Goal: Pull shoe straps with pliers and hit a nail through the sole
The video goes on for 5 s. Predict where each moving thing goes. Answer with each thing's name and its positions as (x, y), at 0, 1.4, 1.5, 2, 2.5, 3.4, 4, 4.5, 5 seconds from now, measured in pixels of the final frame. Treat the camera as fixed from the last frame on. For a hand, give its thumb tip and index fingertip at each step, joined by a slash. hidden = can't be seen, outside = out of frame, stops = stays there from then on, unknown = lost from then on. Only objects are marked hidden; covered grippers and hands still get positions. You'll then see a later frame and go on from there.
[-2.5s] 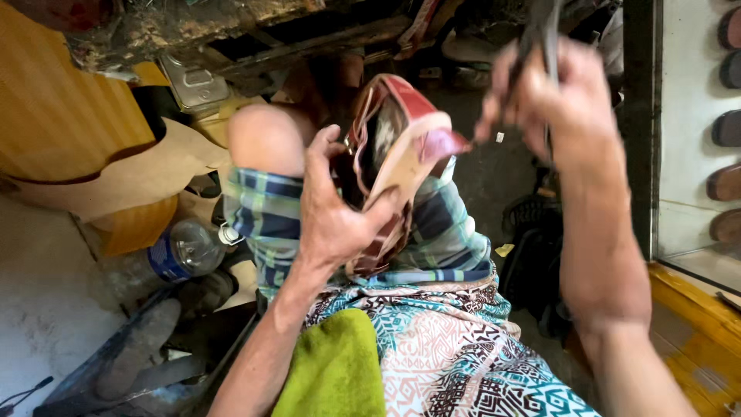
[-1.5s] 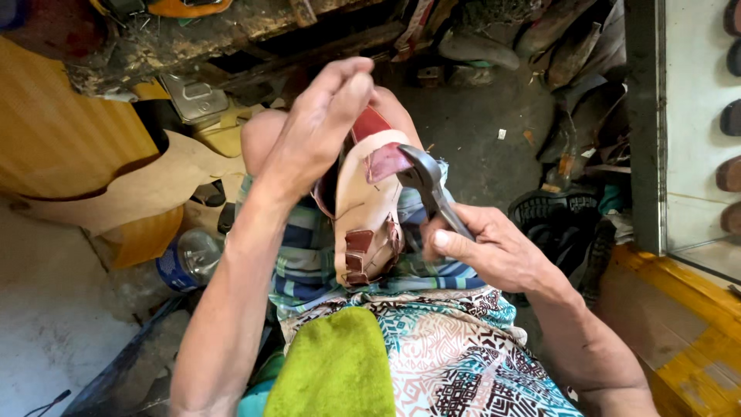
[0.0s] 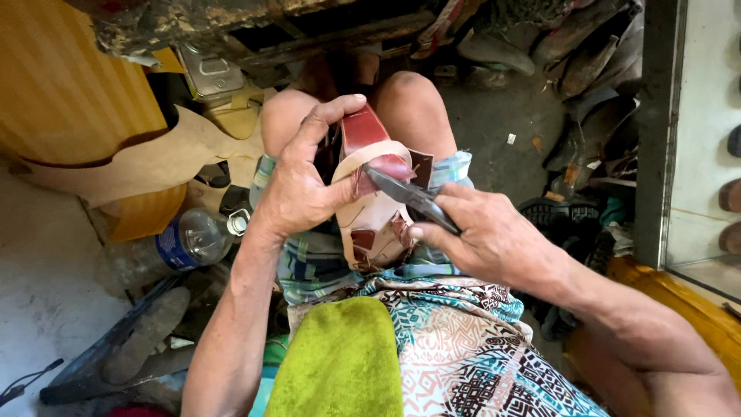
red-brown leather sandal on a shoe last: (375, 191) (363, 155) (363, 152) (367, 143) (373, 165) (358, 164) (447, 255) (443, 254) (359, 246)
metal lasting pliers: (413, 199) (392, 192) (390, 186) (386, 193) (428, 182) (408, 203) (496, 312) (486, 295) (423, 286)
left hand: (379, 178)/(358, 102) (351, 140)/(344, 89) (355, 134)/(345, 87) (348, 135)/(349, 88) (398, 165)/(360, 89) (386, 206)/(324, 84) (456, 151)/(461, 218) (443, 160)/(456, 206) (319, 158)/(350, 178)
right hand: (414, 233)/(445, 232) (403, 208)/(431, 202) (409, 205)/(433, 201) (395, 220)/(428, 213) (427, 219)/(453, 234) (418, 220)/(439, 213) (508, 310)/(509, 304) (484, 303)/(496, 294) (432, 317)/(443, 304)

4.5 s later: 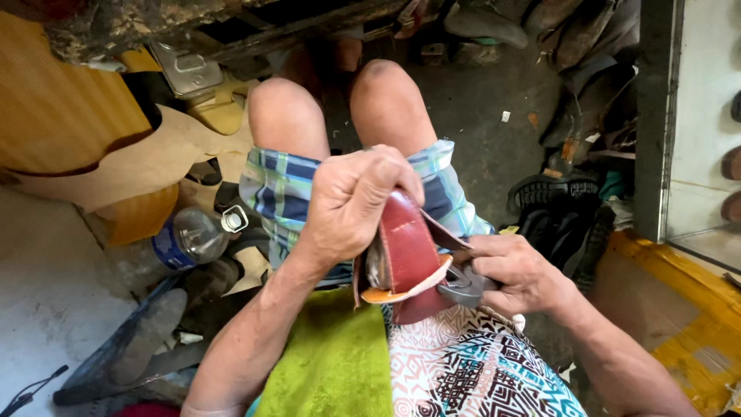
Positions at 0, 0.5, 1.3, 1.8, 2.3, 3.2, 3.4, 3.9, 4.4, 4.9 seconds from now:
red-brown leather sandal on a shoe last: (405, 257) (324, 250) (295, 226) (297, 242) (303, 243) (319, 252) (317, 252) (312, 251) (290, 232) (330, 190)
metal lasting pliers: (468, 286) (400, 283) (325, 182) (259, 189) (230, 206) (242, 256) (249, 253) (248, 251) (257, 162) (363, 132)
left hand: (398, 159)/(420, 205) (274, 163)/(312, 180) (197, 169)/(226, 181) (275, 273)/(259, 258) (254, 258)/(270, 259) (287, 256)/(292, 265) (290, 257)/(295, 262) (290, 269)/(298, 264) (260, 232)/(255, 242) (303, 216)/(302, 200)
right hand: (464, 295)/(479, 285) (408, 314)/(423, 299) (334, 250)/(360, 237) (296, 250)/(271, 233) (277, 235)/(288, 215) (296, 256)/(288, 242) (302, 246)/(300, 241) (297, 252)/(301, 238) (279, 228)/(281, 204) (352, 205)/(401, 187)

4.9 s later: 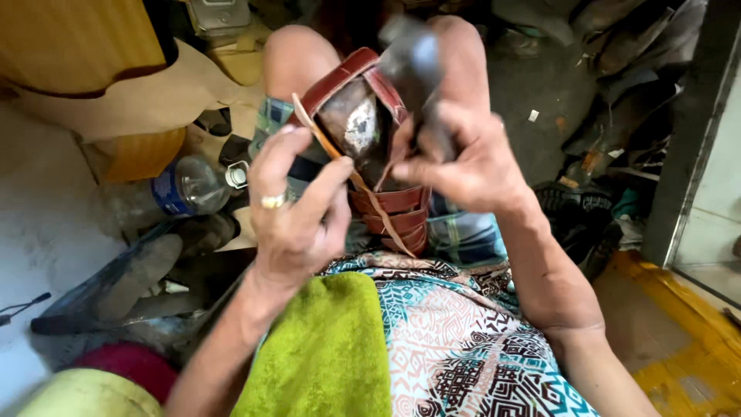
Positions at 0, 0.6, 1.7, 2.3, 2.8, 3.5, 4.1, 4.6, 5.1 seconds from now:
red-brown leather sandal on a shoe last: (370, 151) (384, 149) (376, 163) (380, 177) (350, 184) (331, 201) (386, 168) (384, 170) (376, 171)
metal lasting pliers: (419, 90) (482, 61) (417, 101) (419, 153) (463, 72) (358, 143) (465, 124) hidden hidden
left hand: (334, 175)/(339, 155) (361, 63)/(340, 80) (387, 168)/(348, 194) (398, 209)/(364, 229) (315, 219)/(281, 247) (267, 224)/(261, 221) (350, 133)/(339, 137) (319, 111)/(325, 141) (311, 119)/(324, 140)
right hand: (390, 171)/(450, 159) (422, 143)/(446, 123) (415, 159)/(445, 152) (423, 185)/(457, 186) (436, 136)/(469, 123) (355, 212)/(381, 194) (423, 195)/(458, 187) outside unknown

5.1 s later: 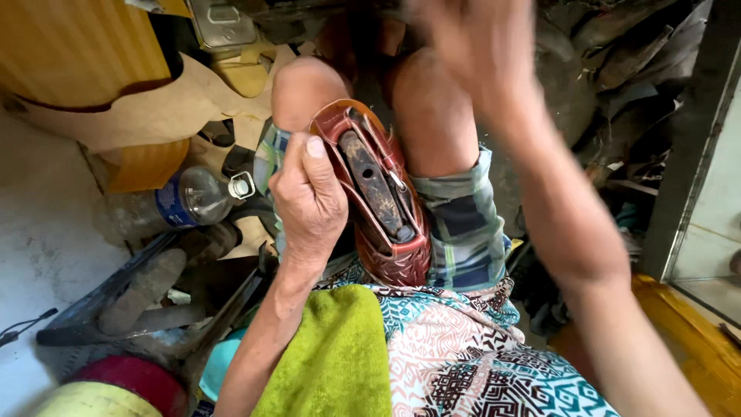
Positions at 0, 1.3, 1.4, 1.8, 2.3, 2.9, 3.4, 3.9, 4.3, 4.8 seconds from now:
red-brown leather sandal on a shoe last: (374, 195) (361, 184) (367, 183) (371, 186) (372, 178) (379, 180) (367, 180) (369, 177) (365, 177) (372, 168)
left hand: (312, 146)/(324, 164) (314, 167)/(318, 185) (316, 169)/(320, 188) (323, 161)/(324, 179) (325, 146)/(316, 120) (345, 130)/(375, 93) (343, 118)/(377, 98) (334, 125)/(363, 90) (340, 105)/(378, 109) (380, 146)/(334, 99)

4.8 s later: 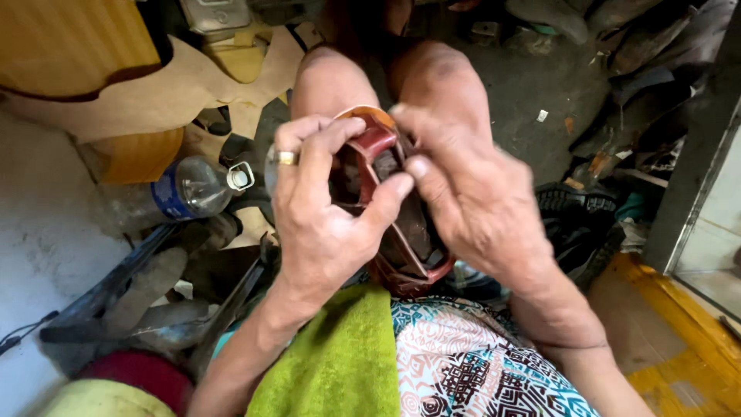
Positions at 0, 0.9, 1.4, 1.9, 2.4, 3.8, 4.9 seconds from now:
red-brown leather sandal on a shoe last: (391, 199) (421, 192) (449, 182) (450, 199) (414, 203) (398, 197) (394, 192)
left hand: (400, 175)/(350, 125) (374, 331)/(339, 329) (449, 386)/(430, 409) (419, 234)/(394, 199) (385, 201)/(378, 191) (385, 226)/(374, 202) (383, 224)/(371, 202)
right hand: (410, 163)/(401, 111) (446, 187)/(463, 85) (502, 167)/(512, 65) (503, 189)/(506, 78) (444, 187)/(482, 120) (385, 209)/(404, 200) (387, 209)/(390, 200)

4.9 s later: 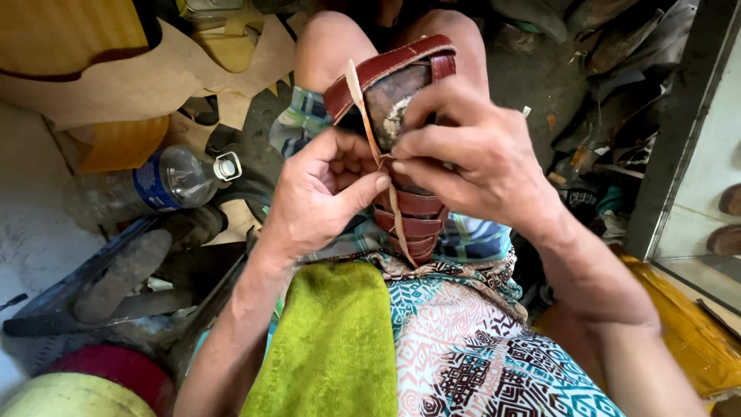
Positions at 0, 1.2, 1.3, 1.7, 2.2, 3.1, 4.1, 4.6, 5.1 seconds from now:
red-brown leather sandal on a shoe last: (399, 145) (415, 157) (414, 158) (400, 166) (393, 166) (415, 227) (424, 217) stops
left hand: (386, 182)/(374, 160) (391, 166)/(365, 190) (387, 166)/(364, 188) (368, 168)/(350, 189) (363, 165)/(338, 181) (374, 181)/(400, 151) (394, 167)/(402, 147) (396, 177)/(418, 139) (404, 189)/(432, 121)
right hand: (393, 158)/(397, 148) (438, 166)/(460, 131) (434, 171)/(459, 133) (394, 169)/(430, 93) (383, 161)/(423, 89) (416, 153)/(391, 137) (426, 147)/(439, 123) (423, 151)/(437, 124) (429, 151)/(437, 122)

